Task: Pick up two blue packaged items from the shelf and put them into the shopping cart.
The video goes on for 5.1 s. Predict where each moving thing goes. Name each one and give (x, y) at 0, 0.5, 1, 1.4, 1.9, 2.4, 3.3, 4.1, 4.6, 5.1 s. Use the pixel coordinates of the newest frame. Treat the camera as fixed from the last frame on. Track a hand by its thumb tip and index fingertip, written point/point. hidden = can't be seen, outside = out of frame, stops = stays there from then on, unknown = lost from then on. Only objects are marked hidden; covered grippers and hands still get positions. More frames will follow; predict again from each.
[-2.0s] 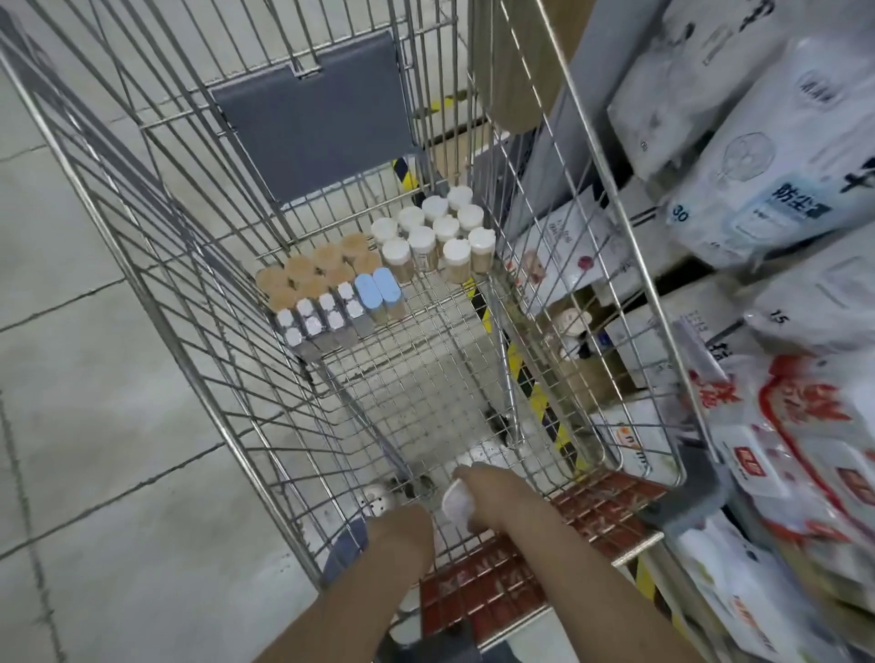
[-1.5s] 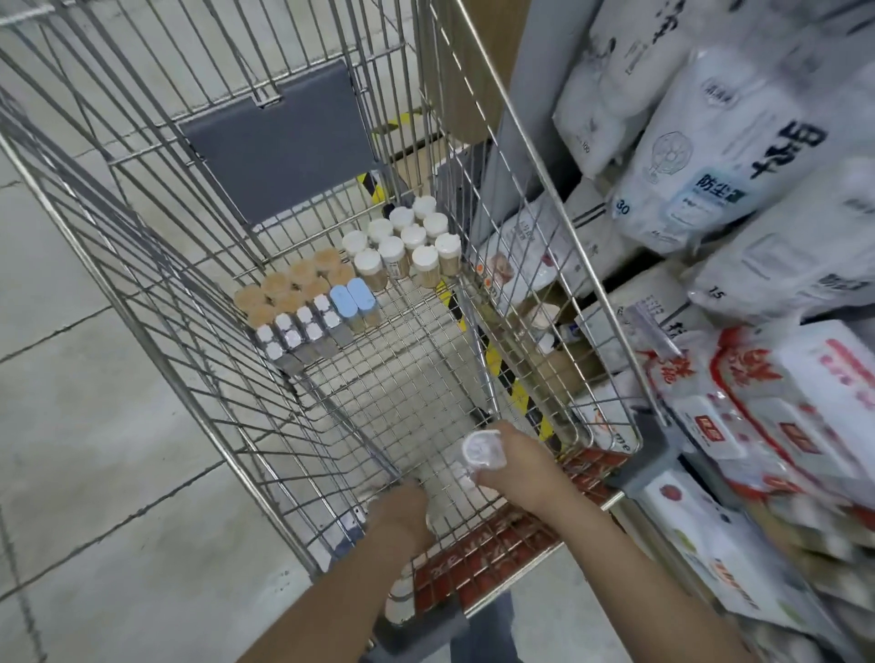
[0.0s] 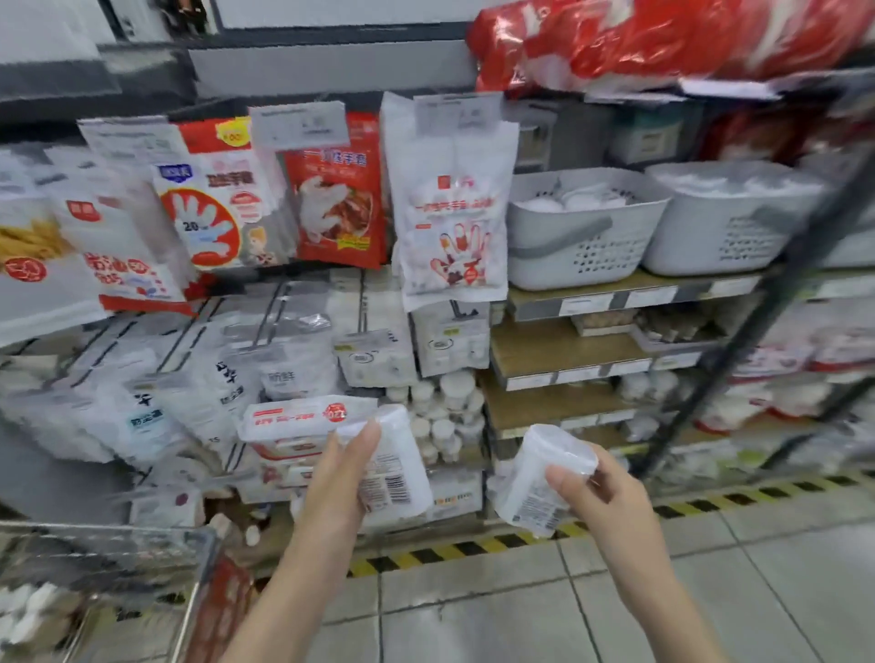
white plastic canister with barcode label: (384, 465) (601, 343) (703, 214) (737, 168) (708, 145) (730, 142) (727, 176) (734, 171) stops
white plastic canister with barcode label: (544, 478) (757, 408) (831, 273) (827, 194) (805, 149) (779, 146) (765, 174) (766, 174) (770, 170) (777, 164)
left hand: (393, 424)/(386, 409) (597, 316)/(587, 312) (717, 190)/(694, 193) (739, 144)/(732, 151) (715, 121)/(699, 132) (717, 122)/(720, 123) (724, 172)/(722, 167) (755, 176)/(724, 165) (745, 168)/(719, 166) (730, 160)/(716, 150)
right hand: (550, 474)/(545, 445) (757, 395)/(763, 381) (831, 259)/(837, 252) (835, 176)/(817, 182) (810, 134)/(803, 133) (786, 140)/(794, 136) (780, 161)/(770, 163) (769, 170)/(771, 169) (784, 162)/(771, 164) (779, 159)/(762, 161)

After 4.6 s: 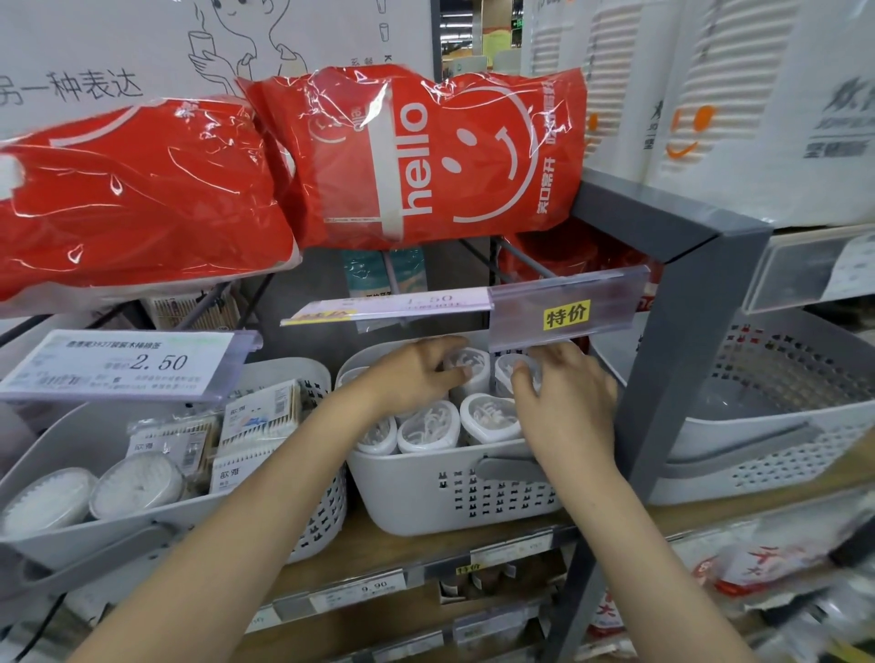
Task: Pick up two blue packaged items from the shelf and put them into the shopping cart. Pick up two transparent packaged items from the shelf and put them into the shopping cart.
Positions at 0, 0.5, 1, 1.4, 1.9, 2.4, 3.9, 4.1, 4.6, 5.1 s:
left hand: (476, 370)/(472, 342) (449, 357)/(445, 330) outside unknown
right hand: (528, 362)/(524, 355) (500, 373)/(492, 363) (123, 648)/(114, 613) unknown

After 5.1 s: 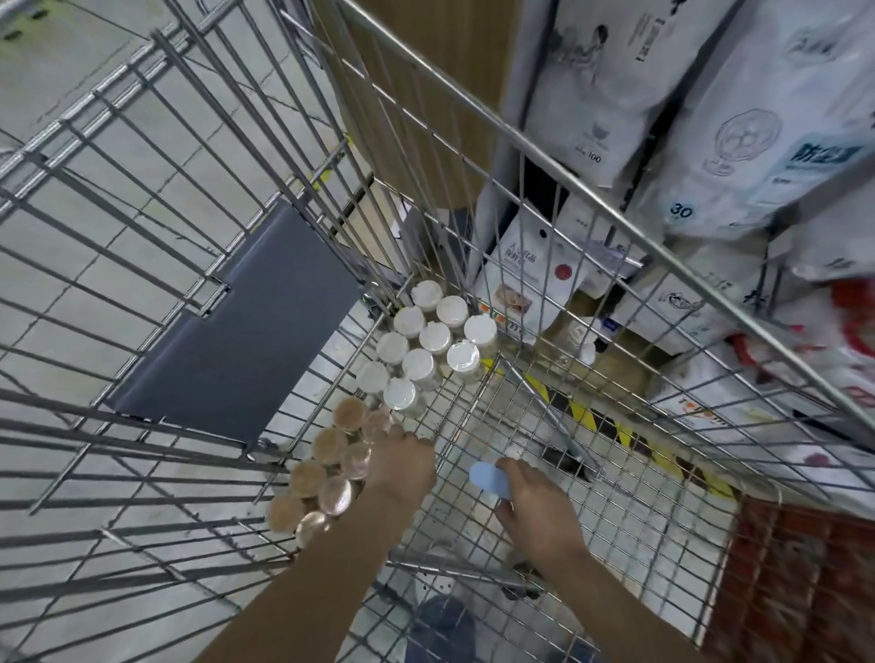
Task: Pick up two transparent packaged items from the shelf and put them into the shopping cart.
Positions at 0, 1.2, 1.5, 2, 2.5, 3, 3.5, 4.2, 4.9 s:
blue-lidded toothpick box: (491, 480) outside hidden hidden hidden hidden hidden hidden hidden
left hand: (422, 459)/(413, 451) (823, 603)/(810, 552) unknown
right hand: (500, 495)/(494, 461) outside unknown

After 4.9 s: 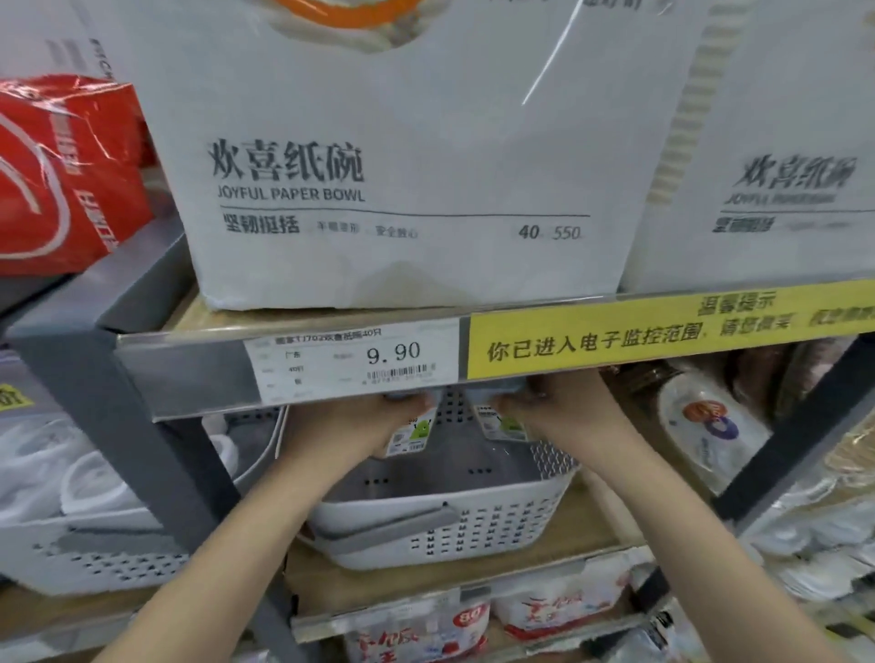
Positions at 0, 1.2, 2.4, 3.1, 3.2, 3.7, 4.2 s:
blue-lidded toothpick box: (412, 422) (454, 457) (484, 448) hidden hidden hidden hidden
blue-lidded toothpick box: (499, 414) (504, 459) (512, 447) hidden hidden hidden hidden
left hand: (443, 392)/(426, 356) (476, 449)/(459, 435) (452, 410)/(458, 391) outside unknown
right hand: (487, 401)/(503, 382) (491, 468)/(488, 427) (479, 403)/(461, 392) outside outside unknown

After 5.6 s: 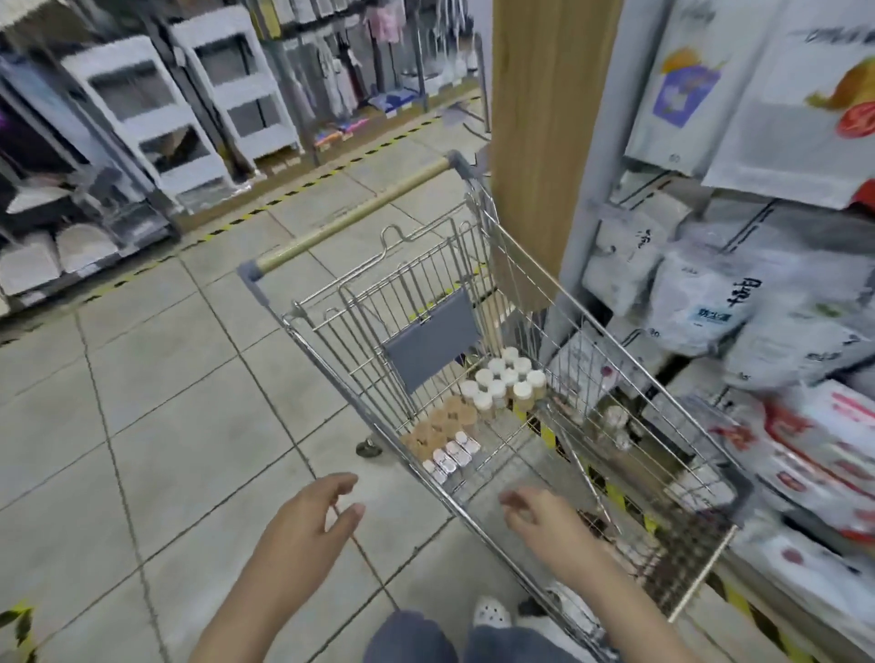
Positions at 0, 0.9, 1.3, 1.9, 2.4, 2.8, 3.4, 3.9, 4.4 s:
clear flat box with white caps: (468, 443) (468, 443) (467, 440) (498, 462) (513, 464) (540, 463) (703, 593) hidden hidden
clear flat box with white caps: (458, 454) (458, 454) (458, 454) (458, 454) (468, 452) (499, 426) (632, 444) outside hidden
left hand: (359, 499)/(361, 473) (438, 412)/(434, 418) (434, 434)/(434, 440) (459, 450)/(460, 445) (465, 446)/(466, 435) (505, 408)/(504, 406) (642, 409)/(635, 422) outside unknown
right hand: (504, 512)/(492, 504) (478, 458)/(479, 456) (466, 441)/(480, 436) (502, 463)/(502, 458) (517, 464)/(519, 464) (555, 467)/(553, 466) (755, 650)/(733, 623) unknown

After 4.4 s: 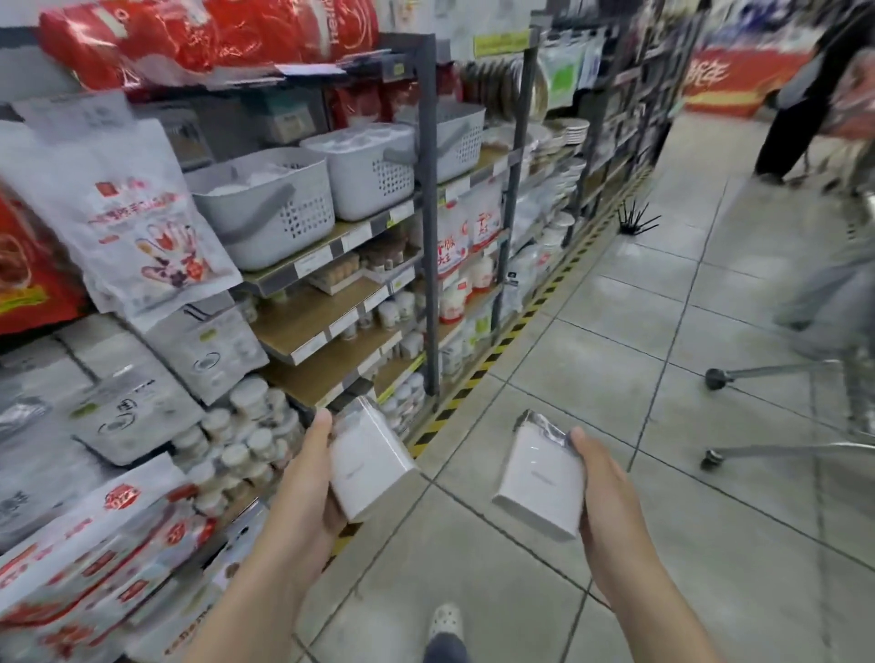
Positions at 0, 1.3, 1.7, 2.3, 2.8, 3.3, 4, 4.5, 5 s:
clear flat box with white caps: (543, 476) (545, 144) (527, 108) (483, 77) (456, 111) (444, 135) stops
clear flat box with white caps: (366, 459) (482, 163) (478, 114) (446, 100) (438, 116) (429, 144) (426, 158) (430, 157) (432, 152)
left hand: (330, 406)/(359, 422) (469, 150)/(471, 153) (466, 102)/(467, 103) (438, 78)/(420, 79) (433, 103)/(430, 97) (425, 135)/(421, 134) (432, 151)/(421, 155) (432, 151)/(423, 156) (430, 142)/(423, 152)
right hand: (571, 426)/(552, 450) (544, 153)/(538, 153) (529, 116)/(523, 118) (484, 81)/(482, 82) (445, 103)/(441, 104) (439, 138)/(428, 133) (449, 151)/(425, 145) (450, 150)/(433, 146) (448, 145)/(433, 143)

